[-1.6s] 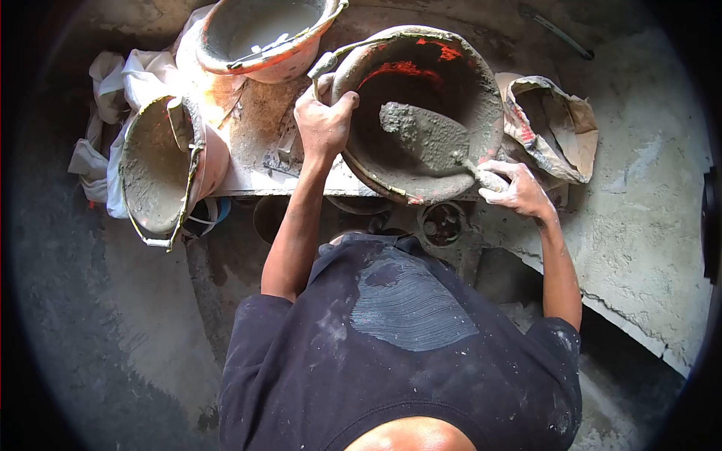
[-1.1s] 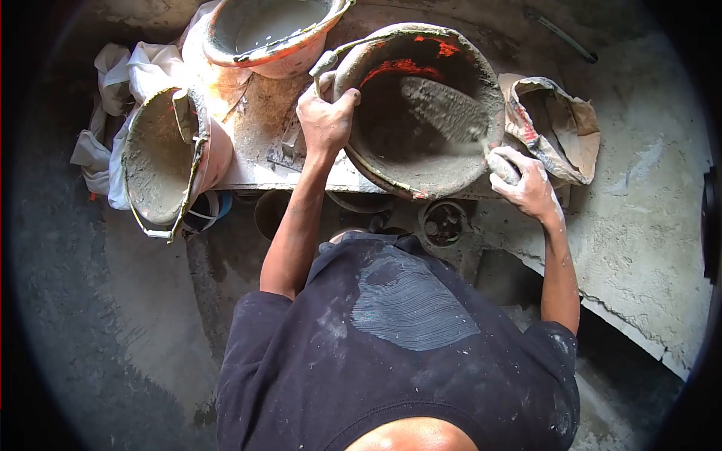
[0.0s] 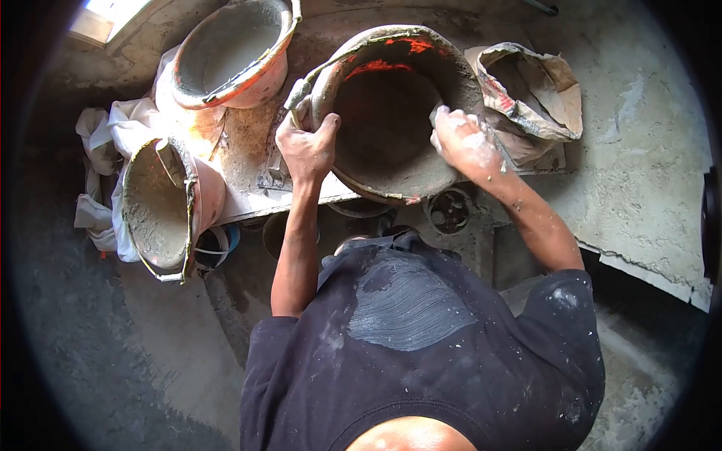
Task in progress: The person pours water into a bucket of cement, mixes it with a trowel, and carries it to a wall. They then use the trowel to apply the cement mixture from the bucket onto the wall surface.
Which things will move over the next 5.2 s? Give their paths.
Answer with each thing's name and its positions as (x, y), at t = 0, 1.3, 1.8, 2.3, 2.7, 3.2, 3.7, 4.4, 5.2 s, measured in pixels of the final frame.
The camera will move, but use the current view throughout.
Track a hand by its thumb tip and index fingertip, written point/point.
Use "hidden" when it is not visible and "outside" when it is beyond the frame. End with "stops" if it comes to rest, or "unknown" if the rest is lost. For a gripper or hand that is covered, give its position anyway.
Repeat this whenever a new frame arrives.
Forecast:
cement-coated orange bucket: (397, 115) (397, 127) (509, 376) (481, 369) (469, 370) (480, 388) (521, 386) (593, 370) (622, 350)
pointed masonry trowel: (435, 113) (492, 227) (432, 365) (440, 401) (442, 420) (478, 416) (519, 411) (568, 384) (622, 345)
left hand: (332, 115)/(322, 98) (434, 2)/(430, 25) (567, 371)/(543, 355) (498, 361)/(487, 361) (478, 363)/(469, 368) (485, 385)/(478, 390) (527, 381)/(523, 385) (598, 367)/(595, 367) (630, 354)/(629, 352)
right hand: (439, 135)/(445, 120) (474, 267)/(479, 270) (419, 366)/(420, 364) (431, 402)/(428, 405) (435, 420)/(432, 422) (472, 419)/(470, 420) (514, 412)/(511, 413) (564, 386)/(562, 386) (616, 351)/(615, 349)

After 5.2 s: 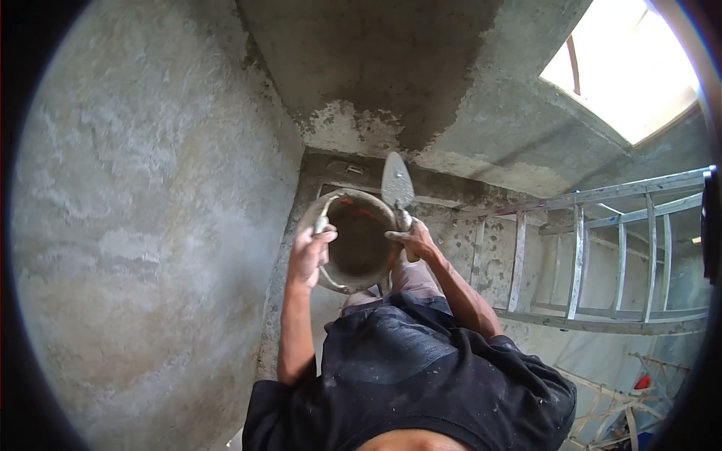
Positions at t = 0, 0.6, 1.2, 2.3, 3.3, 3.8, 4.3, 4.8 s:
cement-coated orange bucket: (352, 239) (344, 182) (394, 175) (392, 197) (395, 209) (366, 305) (373, 299) (391, 227)
pointed masonry trowel: (398, 192) (331, 121) (430, 122) (401, 188) (414, 212) (427, 189) (401, 197) (406, 213)
left hand: (333, 234)/(331, 232) (277, 234)/(295, 222) (357, 191)/(361, 189) (370, 215)/(358, 201) (378, 237)/(370, 231) (360, 330)/(347, 328) (365, 331)/(356, 328) (373, 249)/(359, 236)
right hand: (391, 235)/(401, 225) (353, 174)/(361, 158) (437, 165)/(444, 159) (431, 192)/(423, 190) (449, 198)/(443, 186) (442, 167)/(426, 178) (439, 187)/(428, 183) (440, 211)/(430, 205)

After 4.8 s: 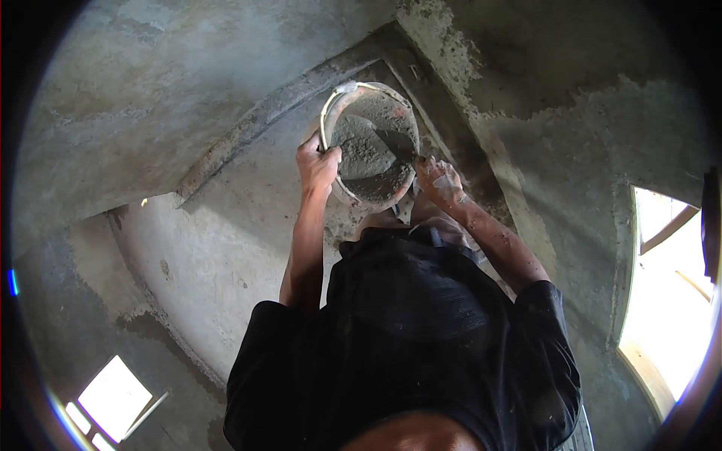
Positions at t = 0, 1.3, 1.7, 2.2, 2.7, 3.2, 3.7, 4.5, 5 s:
cement-coated orange bucket: (368, 147) (324, 164) (351, 157) (360, 140) (329, 149) (296, 154) (305, 135) (358, 83) (355, 88)
pointed masonry trowel: (398, 147) (508, 46) (393, 153) (379, 169) (354, 167) (359, 151) (457, 23) (375, 107) (371, 104)
left hand: (334, 150)/(334, 130) (297, 180)/(294, 174) (318, 171)/(316, 164) (327, 147)/(326, 122) (294, 161)/(294, 155) (268, 173)/(266, 165) (274, 151)/(273, 145) (324, 88)/(323, 68) (318, 103)/(317, 92)
right hand: (427, 174)/(425, 161) (517, 64)/(512, 68) (419, 177)/(417, 151) (420, 169)/(417, 161) (399, 187)/(388, 177) (395, 163)/(387, 145) (477, 37)/(472, 41) (413, 122)/(398, 111) (418, 117)/(408, 108)

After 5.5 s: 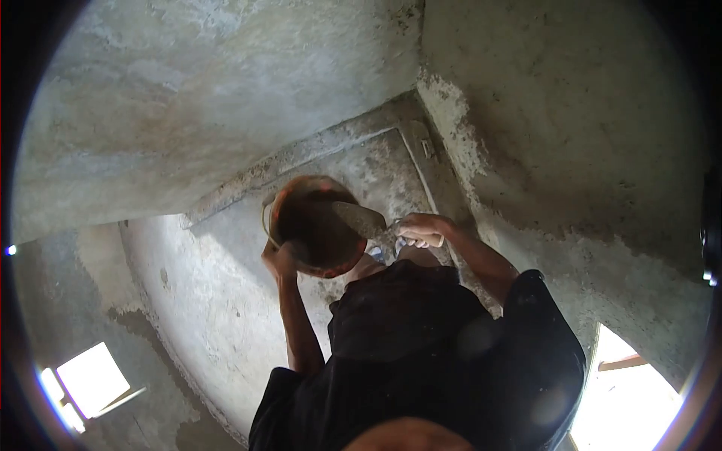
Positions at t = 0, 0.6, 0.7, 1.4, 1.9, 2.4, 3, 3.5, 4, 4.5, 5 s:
cement-coated orange bucket: (317, 227) (313, 238) (316, 230) (292, 183) (286, 182) (277, 203) (297, 202) (322, 168) (319, 169) (294, 171) (288, 178)
pointed masonry trowel: (368, 223) (374, 189) (362, 212) (325, 210) (322, 191) (337, 198) (379, 151) (358, 174) (336, 199) (335, 182) (327, 192)
left hand: (288, 245)/(288, 237) (284, 257)/(283, 248) (286, 248)/(285, 239) (272, 187)/(275, 172) (260, 192)/(261, 181) (249, 223)/(246, 210) (267, 216)/(268, 210) (295, 172)/(297, 157) (293, 168)/(297, 149) (270, 180)/(273, 168) (265, 186)/(266, 177)
right hand: (399, 231)/(398, 233) (395, 203)/(403, 202) (387, 228)/(394, 218) (350, 221)/(351, 207) (357, 213)/(350, 209) (363, 211)/(362, 198) (400, 181)/(406, 169) (388, 197)/(382, 180) (355, 222)/(357, 198) (370, 205)/(363, 196) (349, 223)/(354, 200)

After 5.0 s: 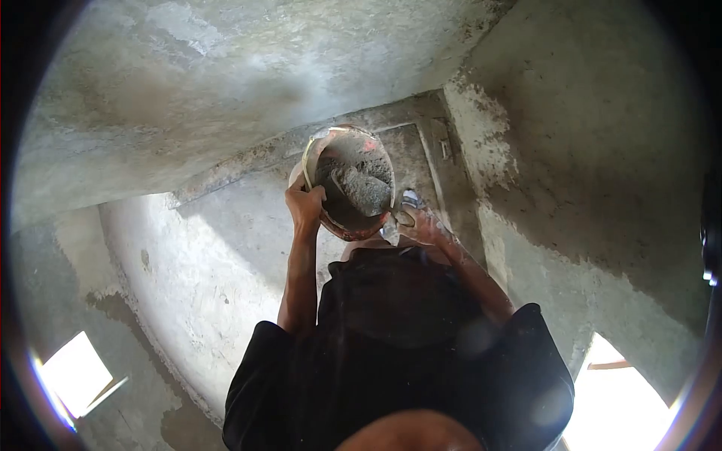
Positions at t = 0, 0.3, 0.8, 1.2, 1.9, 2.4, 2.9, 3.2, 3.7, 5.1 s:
cement-coated orange bucket: (347, 183) (329, 185) (303, 214) (359, 175) (400, 176) (369, 180) (329, 209) (349, 203) (394, 175) (333, 228)
pointed masonry trowel: (373, 196) (374, 204) (459, 92) (399, 177) (385, 204) (391, 206) (486, 104) (432, 141) (399, 189) (487, 129)
left hand: (319, 189)/(319, 177) (296, 206)/(292, 194) (278, 237)/(268, 222) (327, 194)/(324, 183) (372, 170)/(377, 146) (334, 190)/(330, 179) (301, 224)/(300, 217) (317, 220)/(315, 213) (370, 178)/(369, 154) (306, 243)/(299, 229)
right hand: (396, 232)/(401, 207) (407, 229)/(402, 208) (455, 119)/(452, 122) (428, 199)/(425, 186) (415, 225)/(410, 209) (425, 234)/(417, 213) (488, 114)/(485, 121) (453, 174)/(451, 166) (427, 207)/(429, 203) (484, 151)/(480, 156)

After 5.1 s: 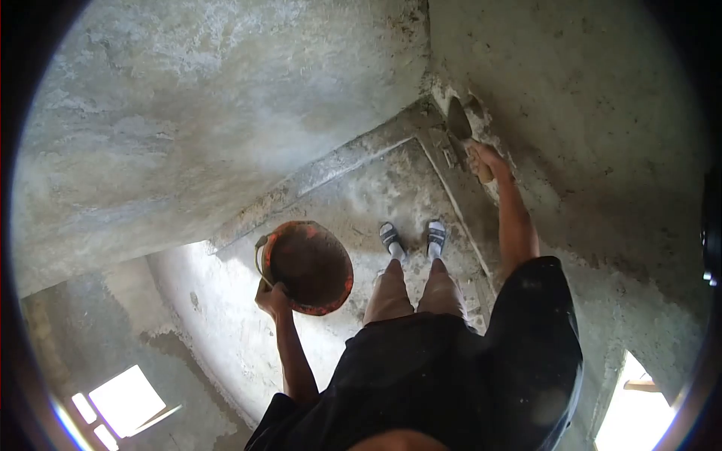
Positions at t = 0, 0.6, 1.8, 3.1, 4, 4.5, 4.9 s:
cement-coated orange bucket: (307, 267) (357, 246) (361, 242) (324, 253) (362, 244) (327, 249) (298, 281)
pointed masonry trowel: (463, 129) (393, 222) (398, 244) (381, 246) (367, 257) (370, 254) (396, 228)
left hand: (281, 284)/(276, 272) (323, 260)/(319, 246) (330, 249)/(327, 233) (295, 274)/(289, 263) (321, 247)/(316, 227) (294, 267)/(283, 258) (273, 302)/(265, 297)
right hand: (464, 155)/(463, 160) (431, 242)/(427, 226) (427, 266)/(429, 248) (411, 270)/(415, 245) (401, 279)/(397, 263) (409, 276)/(405, 257) (431, 237)/(422, 231)

